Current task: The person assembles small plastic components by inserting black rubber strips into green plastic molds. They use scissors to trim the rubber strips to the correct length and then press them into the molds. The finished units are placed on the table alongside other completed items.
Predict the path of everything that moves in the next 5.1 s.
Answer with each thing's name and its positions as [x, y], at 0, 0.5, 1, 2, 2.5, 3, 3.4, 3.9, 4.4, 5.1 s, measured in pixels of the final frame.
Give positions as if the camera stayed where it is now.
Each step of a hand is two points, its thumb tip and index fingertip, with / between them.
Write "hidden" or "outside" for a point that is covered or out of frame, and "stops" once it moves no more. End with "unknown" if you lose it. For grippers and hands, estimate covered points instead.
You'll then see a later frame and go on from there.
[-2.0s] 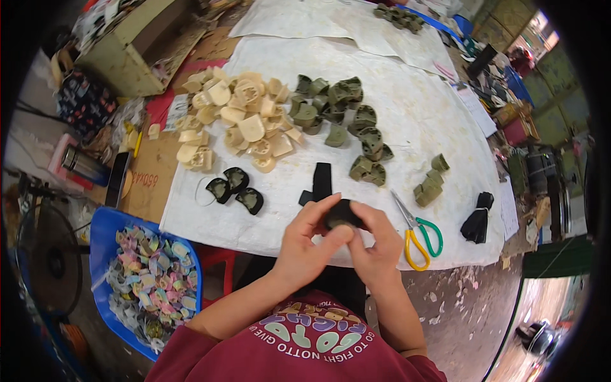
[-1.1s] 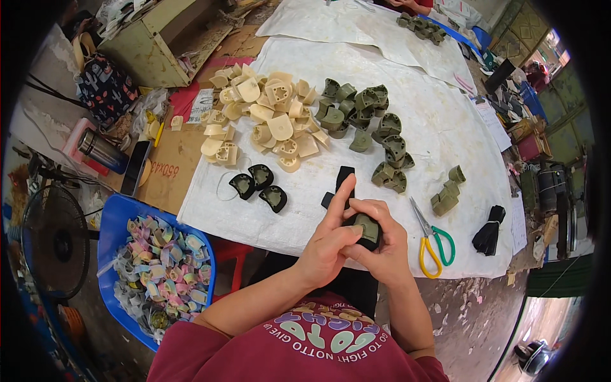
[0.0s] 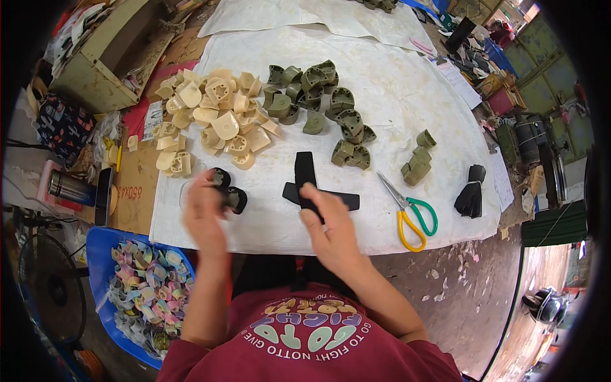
green mold wrapped in black strip: [214, 199] [164, 196] stops
scissors with green and yellow handles: [403, 204] [403, 204] [403, 204] [410, 224] [401, 277] [398, 285] [395, 300] [388, 190] stops
black rubber strip: [306, 183] [297, 175] [325, 209] [346, 244] [375, 271] [383, 275] [373, 284] [342, 247] [331, 206] [353, 216]
black rubber strip with glossy backing: [327, 199] [327, 199] [341, 201] [323, 198] stops
left hand: [207, 190]/[210, 176] [167, 203]/[150, 189] [323, 194]/[323, 186] [348, 222]/[348, 222] [373, 259]/[377, 258] [378, 264]/[380, 265] [375, 273]/[376, 274] [342, 223]/[343, 227] [326, 210]/[329, 200] [337, 221]/[345, 212]
right hand: [303, 215]/[308, 189] [303, 186]/[304, 158] [342, 211]/[348, 197] [416, 258]/[415, 230] [393, 309]/[412, 274] [395, 311]/[409, 286] [390, 321]/[404, 305] [393, 222]/[405, 204] [347, 209]/[347, 208] [352, 217]/[350, 221]

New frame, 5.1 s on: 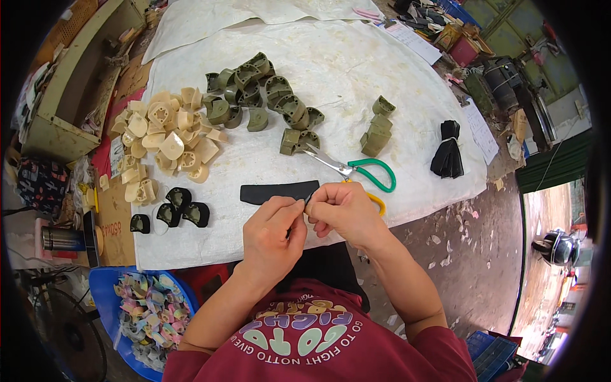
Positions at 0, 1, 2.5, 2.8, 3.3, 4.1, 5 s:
green plastic mold: [371, 145] [371, 145] [319, 133] [290, 197] [276, 210] [271, 208] [264, 207]
black rubber strip: [304, 207] [409, 247] hidden [333, 216] [307, 214] [299, 225] [298, 203]
black rubber strip: hidden [274, 213] [236, 195] stops
left hand: [296, 214]/[301, 203] [254, 171]/[248, 155] [300, 120]/[320, 110] [269, 186]/[284, 169] [265, 215]/[260, 179] [265, 230]/[254, 173] [276, 220]/[236, 170]
right hand: [310, 207]/[310, 212] [422, 253]/[423, 250] [374, 167]/[367, 157] [327, 203]/[321, 193] [306, 209]/[296, 184] [307, 223]/[296, 164] [306, 224]/[309, 175]

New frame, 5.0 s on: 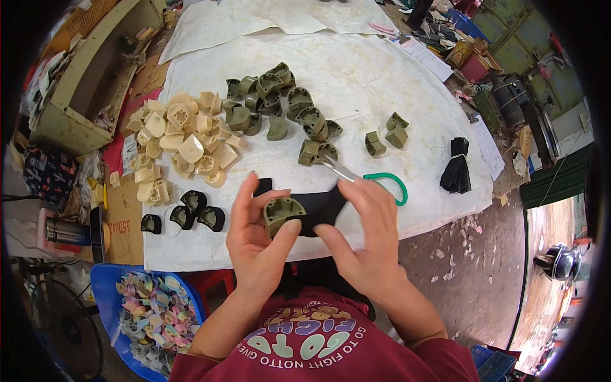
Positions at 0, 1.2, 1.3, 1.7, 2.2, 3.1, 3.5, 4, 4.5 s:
green plastic mold: [284, 215] [309, 215] [307, 216] [321, 231] [314, 228] [315, 239] [315, 242] [311, 234] [316, 246]
black rubber strip: [320, 212] [352, 215] [353, 215] [351, 211] [335, 230] [319, 227] [317, 233] [311, 230] [313, 242]
left hand: [297, 228]/[260, 177] [318, 245]/[285, 190] [318, 246]/[291, 192] [323, 257]/[287, 189] [320, 250]/[309, 220] [319, 265]/[320, 219] [316, 259]/[317, 216] [314, 254]/[313, 212] [299, 251]/[310, 216]
right hand: [327, 233]/[334, 186] [328, 220]/[333, 207] [327, 221]/[332, 207] [338, 222]/[337, 211] [327, 232]/[331, 215] [328, 254]/[334, 243] [321, 256]/[326, 246] [317, 245]/[325, 228] [323, 256]/[316, 218]

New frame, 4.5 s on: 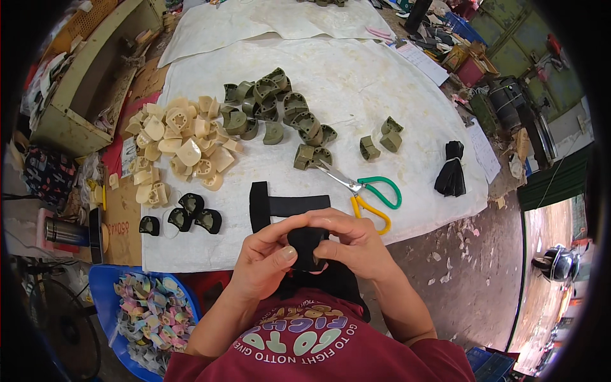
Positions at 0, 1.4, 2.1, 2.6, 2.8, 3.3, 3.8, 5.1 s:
green plastic mold: [307, 248] [288, 212] [250, 239] [251, 290] [243, 307] [265, 310] [228, 322] [232, 338]
black rubber strip: [305, 244] [275, 212] [247, 240] [233, 301] [236, 310] [253, 320] [220, 329] [235, 345]
left hand: [292, 253]/[302, 219] [292, 229]/[302, 195] [275, 236]/[231, 187] [274, 269]/[224, 209] [269, 274]/[219, 202] [259, 296]/[215, 191] [206, 310]/[196, 217] [216, 315]/[200, 228]
right hand: [315, 258]/[308, 221] [290, 212]/[282, 179] [254, 191]/[247, 182] [277, 256]/[244, 181] [246, 284]/[240, 224] [270, 268]/[241, 234] [226, 269]/[209, 257] [236, 308]/[202, 294]

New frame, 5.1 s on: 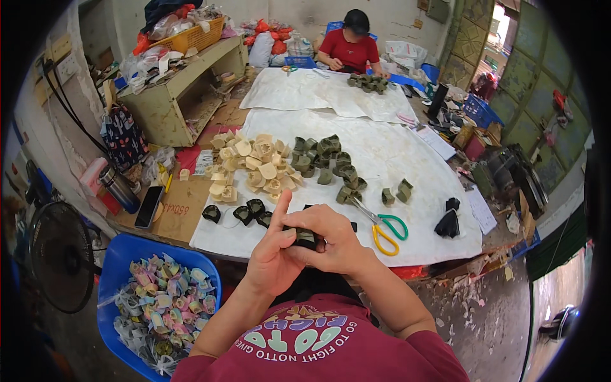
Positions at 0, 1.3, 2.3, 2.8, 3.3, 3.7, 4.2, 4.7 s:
green plastic mold: [305, 239] [220, 223] stops
black rubber strip: [305, 244] [221, 222] stops
black rubber strip with glossy backing: hidden [326, 221] [327, 211] [330, 204] [323, 199] [327, 196] [328, 205] [327, 215]
left hand: [290, 235]/[290, 193] [228, 226]/[218, 209] [322, 216]/[330, 202] [321, 226]/[326, 210] [317, 204]/[318, 196] [323, 207]/[326, 191] [324, 206]/[327, 194] [321, 207]/[324, 198]
right hand: [295, 249]/[288, 218] [338, 221]/[337, 213] [333, 199]/[327, 210] [333, 201]/[334, 184] [332, 203]/[332, 197] [330, 199]/[330, 197] [331, 201]/[328, 203] [329, 205]/[328, 205]

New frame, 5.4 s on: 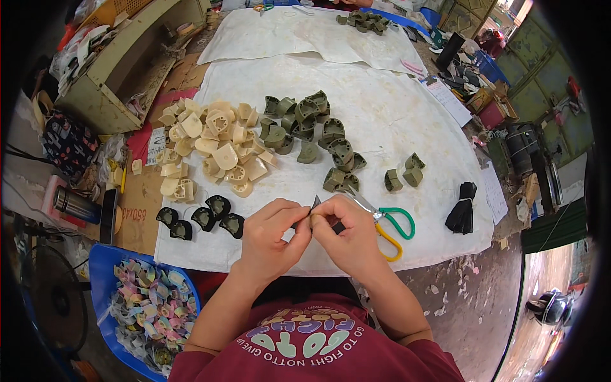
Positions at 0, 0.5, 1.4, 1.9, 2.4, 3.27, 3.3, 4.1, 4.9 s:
black rubber strip with glossy backing: [314, 209] [310, 214] [306, 218] [301, 220] [293, 224] [310, 238] [312, 239] [301, 207] [375, 222]
left hand: [301, 220]/[307, 211] [299, 220]/[303, 214] [293, 213]/[298, 213] [289, 214]/[294, 214] [276, 205]/[296, 207] [277, 199]/[290, 206] [279, 199]/[292, 206] [284, 192]/[299, 195] [320, 236]/[328, 222]
right hand: [316, 218]/[318, 216] [312, 221]/[311, 220] [313, 229]/[315, 229] [314, 221]/[317, 232] [308, 230]/[308, 240] [383, 304]/[382, 311] [384, 307]/[383, 314] [356, 291]/[355, 306] [382, 210]/[371, 202]

